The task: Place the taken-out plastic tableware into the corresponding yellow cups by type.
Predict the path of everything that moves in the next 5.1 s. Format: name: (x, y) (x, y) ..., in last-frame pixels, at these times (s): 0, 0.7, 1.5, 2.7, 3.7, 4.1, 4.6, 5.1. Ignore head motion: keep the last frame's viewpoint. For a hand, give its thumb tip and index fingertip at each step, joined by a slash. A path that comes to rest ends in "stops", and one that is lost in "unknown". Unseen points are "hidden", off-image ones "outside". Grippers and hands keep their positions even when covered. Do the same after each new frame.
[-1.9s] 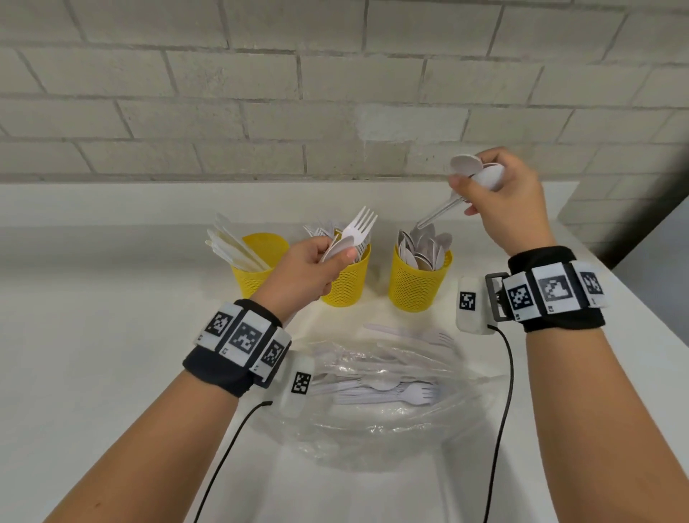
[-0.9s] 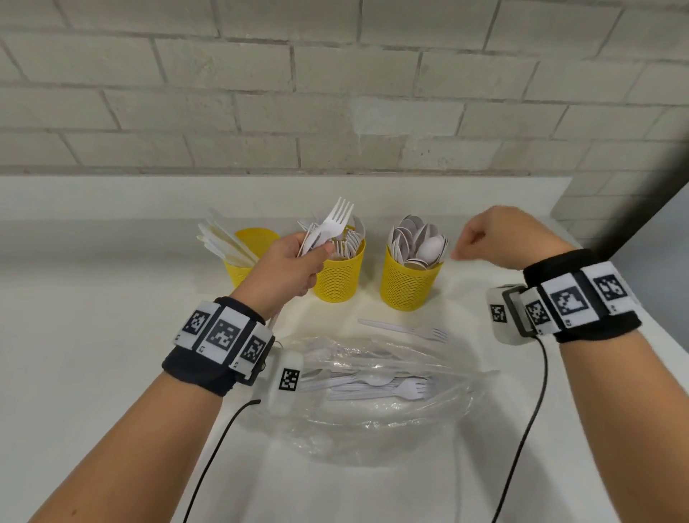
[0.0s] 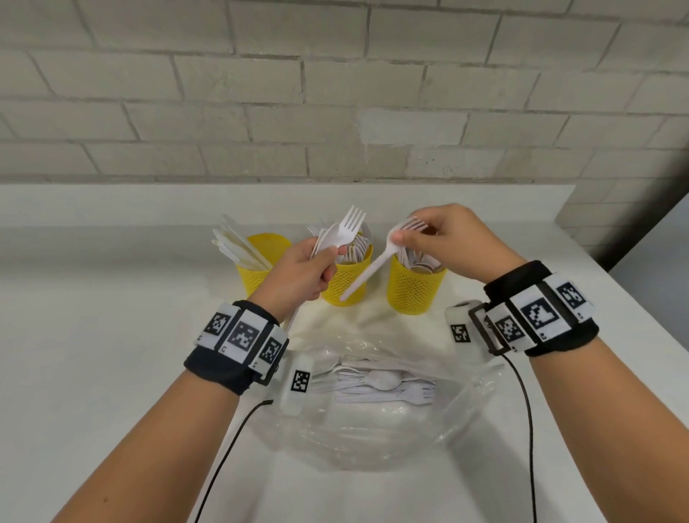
small bunch of white plastic cutlery: (334, 239) (313, 240) (265, 250) (274, 201) hidden hidden hidden hidden
white plastic fork: (382, 257) (345, 249) (331, 230) hidden hidden hidden hidden hidden
white plastic spoon: hidden hidden (267, 236) (361, 193) hidden hidden hidden hidden
large bunch of mixed white plastic cutlery: (379, 387) (379, 387) (379, 387) (379, 387) (379, 387) (379, 387) (365, 369) (363, 371)
left hand: (334, 246)/(347, 253) (322, 235)/(337, 249) (269, 234)/(280, 237) (277, 198)/(291, 191) (302, 218)/(304, 207) (328, 370)/(324, 364) (330, 381)/(322, 346) (352, 394)/(355, 332)
right hand: (393, 234)/(396, 244) (344, 211)/(337, 211) (339, 216)/(327, 212) (386, 164)/(380, 162) (398, 204)/(389, 200) (391, 384)/(393, 393) (409, 367)/(405, 353) (391, 393)/(379, 349)

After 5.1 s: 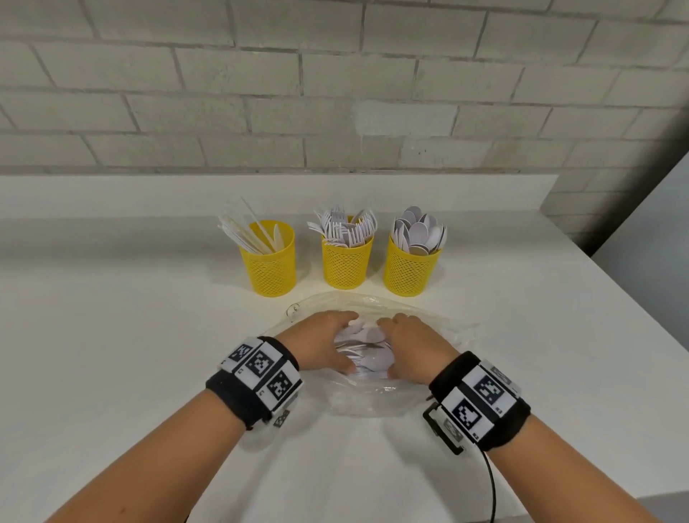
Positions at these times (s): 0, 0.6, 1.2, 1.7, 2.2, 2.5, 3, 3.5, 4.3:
large bunch of mixed white plastic cutlery: (364, 347) (370, 355) (376, 360) (385, 362) (391, 359) (387, 360) (392, 353) (391, 349) (376, 293)
left hand: (354, 367)/(355, 311) (349, 375)/(357, 328) (361, 366)/(360, 328) (370, 387)/(362, 325) (376, 384)/(371, 329) (377, 389)/(371, 335) (378, 383)/(369, 345) (375, 381)/(372, 341) (376, 328)/(375, 293)
right hand: (390, 366)/(378, 327) (400, 381)/(393, 340) (410, 384)/(407, 348) (415, 382)/(410, 348) (426, 361)/(420, 338) (419, 367)/(410, 345) (424, 355)/(408, 330) (413, 352)/(402, 333) (434, 368)/(412, 320)

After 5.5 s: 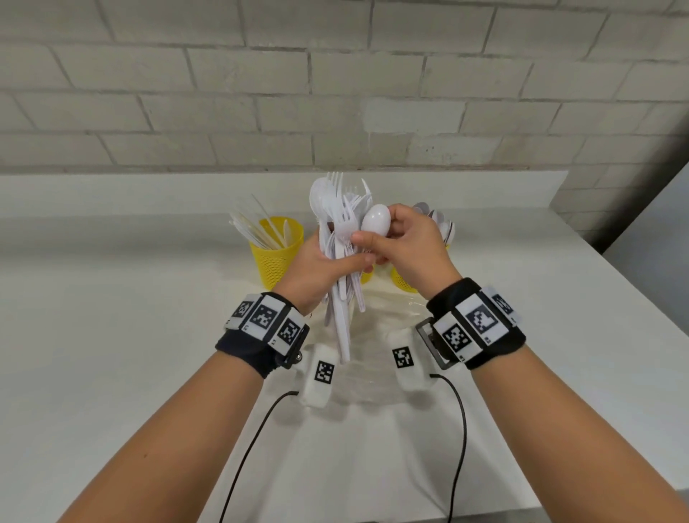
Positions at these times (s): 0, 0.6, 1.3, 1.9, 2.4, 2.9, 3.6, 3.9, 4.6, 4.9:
large bunch of mixed white plastic cutlery: (340, 250) (330, 248) (353, 259) (334, 250) (336, 250) (338, 244) (340, 249) stops
pair of white plastic spoons: (374, 229) (405, 204) (386, 199) (463, 161) (441, 201) (418, 220) hidden hidden hidden hidden
left hand: (371, 259)/(368, 234) (356, 250)/(346, 228) (373, 284)/(373, 248) (359, 256)/(355, 235) (362, 254)/(358, 231) (366, 250)/(359, 235) (369, 259)/(365, 239) (367, 257)/(366, 242) (366, 254)/(369, 238) (370, 257)/(373, 245)
right hand: (351, 235)/(368, 222) (389, 190)/(396, 187) (356, 214)/(359, 211) (461, 143)/(463, 121) (424, 188)/(428, 170) (402, 209)/(408, 202) (348, 220)/(346, 202) (360, 195)/(360, 195) (372, 185)/(367, 187) (364, 192)/(363, 184)

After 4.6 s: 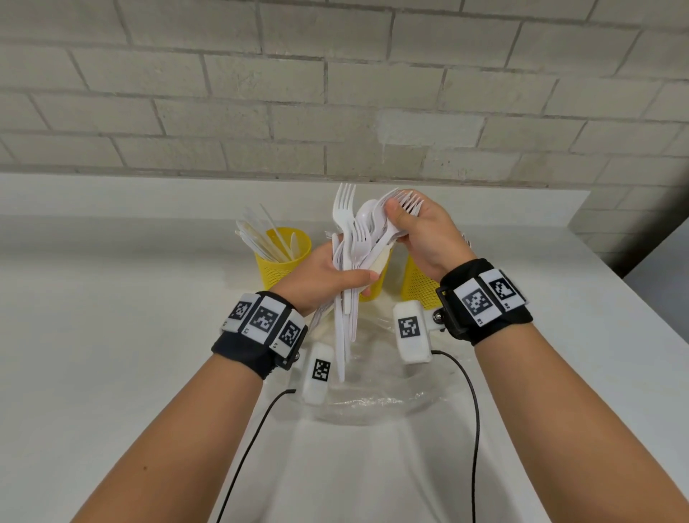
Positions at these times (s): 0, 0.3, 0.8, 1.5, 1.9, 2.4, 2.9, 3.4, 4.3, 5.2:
large bunch of mixed white plastic cutlery: (349, 265) (353, 266) (348, 266) (317, 255) (304, 246) (314, 244) (323, 243) (327, 249) (326, 257) (316, 254)
bunch of white plastic forks: (394, 221) (394, 221) (403, 221) (431, 165) (374, 198) (360, 232) hidden hidden hidden hidden
bunch of white plastic forks: hidden hidden hidden hidden hidden hidden (343, 201) (361, 205) (341, 202) (416, 149)
left hand: (376, 274)/(379, 257) (380, 277)/(383, 264) (377, 273)/(382, 266) (334, 253)/(343, 236) (316, 241)/(322, 225) (330, 234)/(333, 227) (349, 241)/(349, 233) (349, 247)/(358, 236) (348, 243)/(348, 237) (326, 225)/(334, 220)
right hand: (385, 201)/(380, 203) (377, 208)/(376, 200) (406, 190)/(399, 193) (449, 125)/(442, 121) (370, 171)/(359, 173) (356, 218)/(353, 227) (348, 194)/(337, 212) (350, 206)/(336, 220) (317, 219)/(335, 220) (404, 150)/(405, 137)

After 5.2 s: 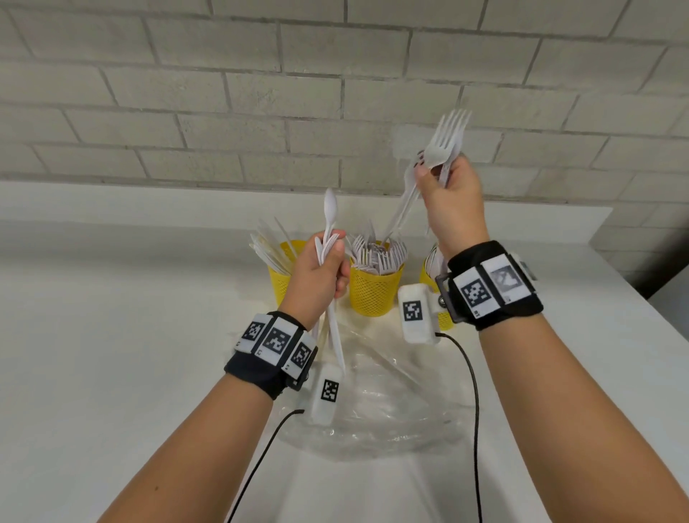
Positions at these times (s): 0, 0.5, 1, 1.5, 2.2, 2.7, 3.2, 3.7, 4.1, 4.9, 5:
large bunch of mixed white plastic cutlery: (328, 270) (329, 264) (326, 264) (328, 260) (323, 255) (329, 255) (330, 260) (321, 261) (325, 255) (324, 274) (324, 263)
bunch of white plastic forks: (431, 167) (384, 215) (374, 230) hidden hidden hidden hidden hidden hidden hidden hidden
white plastic fork: hidden hidden hidden (397, 186) (383, 227) hidden hidden hidden hidden hidden hidden
white plastic fork: hidden hidden hidden hidden hidden hidden (340, 239) (401, 186) (380, 234) hidden hidden
pair of white plastic spoons: hidden hidden hidden hidden hidden hidden hidden hidden hidden (410, 176) (381, 222)
left hand: (339, 241)/(347, 236) (341, 236)/(348, 230) (338, 238)/(344, 231) (340, 234)/(347, 226) (337, 223)/(343, 215) (344, 214)/(354, 209) (325, 207)/(354, 225) (329, 223)/(341, 228) (346, 221)/(348, 212) (324, 207)/(341, 212) (319, 195)/(338, 199)
right hand: (419, 169)/(420, 156) (375, 218)/(380, 212) (374, 243)/(385, 238) (396, 187)/(391, 179) (381, 214)/(374, 202) (370, 199)/(373, 195) (340, 223)/(343, 219) (416, 155)/(407, 148) (381, 218)/(376, 212) (403, 170)/(402, 170) (370, 226)/(371, 218)

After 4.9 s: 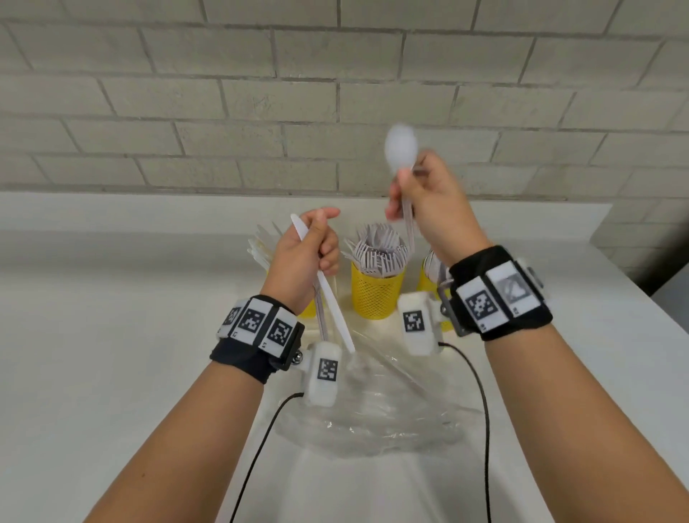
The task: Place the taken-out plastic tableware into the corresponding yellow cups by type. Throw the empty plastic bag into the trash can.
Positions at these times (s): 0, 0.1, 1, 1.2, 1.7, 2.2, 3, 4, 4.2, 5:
clear plastic bag: (375, 396) (375, 396) (375, 396) (375, 396) (375, 396) (375, 396) (375, 396) (303, 405) (276, 404) outside
large bunch of mixed white plastic cutlery: (321, 278) (321, 267) (274, 206) (332, 232) (265, 184) (292, 234) hidden hidden hidden hidden
pair of white plastic spoons: (405, 178) (378, 225) (333, 264) (346, 275) (421, 200) (458, 226) (435, 265) hidden hidden hidden
left hand: (320, 211)/(337, 216) (315, 199)/(333, 203) (298, 177)/(312, 187) (368, 233)/(357, 236) (257, 132)/(275, 144) (298, 214)/(304, 216) (337, 320)/(329, 294) (331, 334)/(312, 310) (329, 296)/(328, 284) outside
right hand: (398, 172)/(396, 173) (366, 228)/(367, 221) (336, 264)/(319, 274) (329, 266)/(331, 285) (416, 214)/(404, 194) (444, 231)/(446, 214) (436, 243)/(428, 237) (354, 346)/(364, 315) (339, 338)/(367, 298) outside

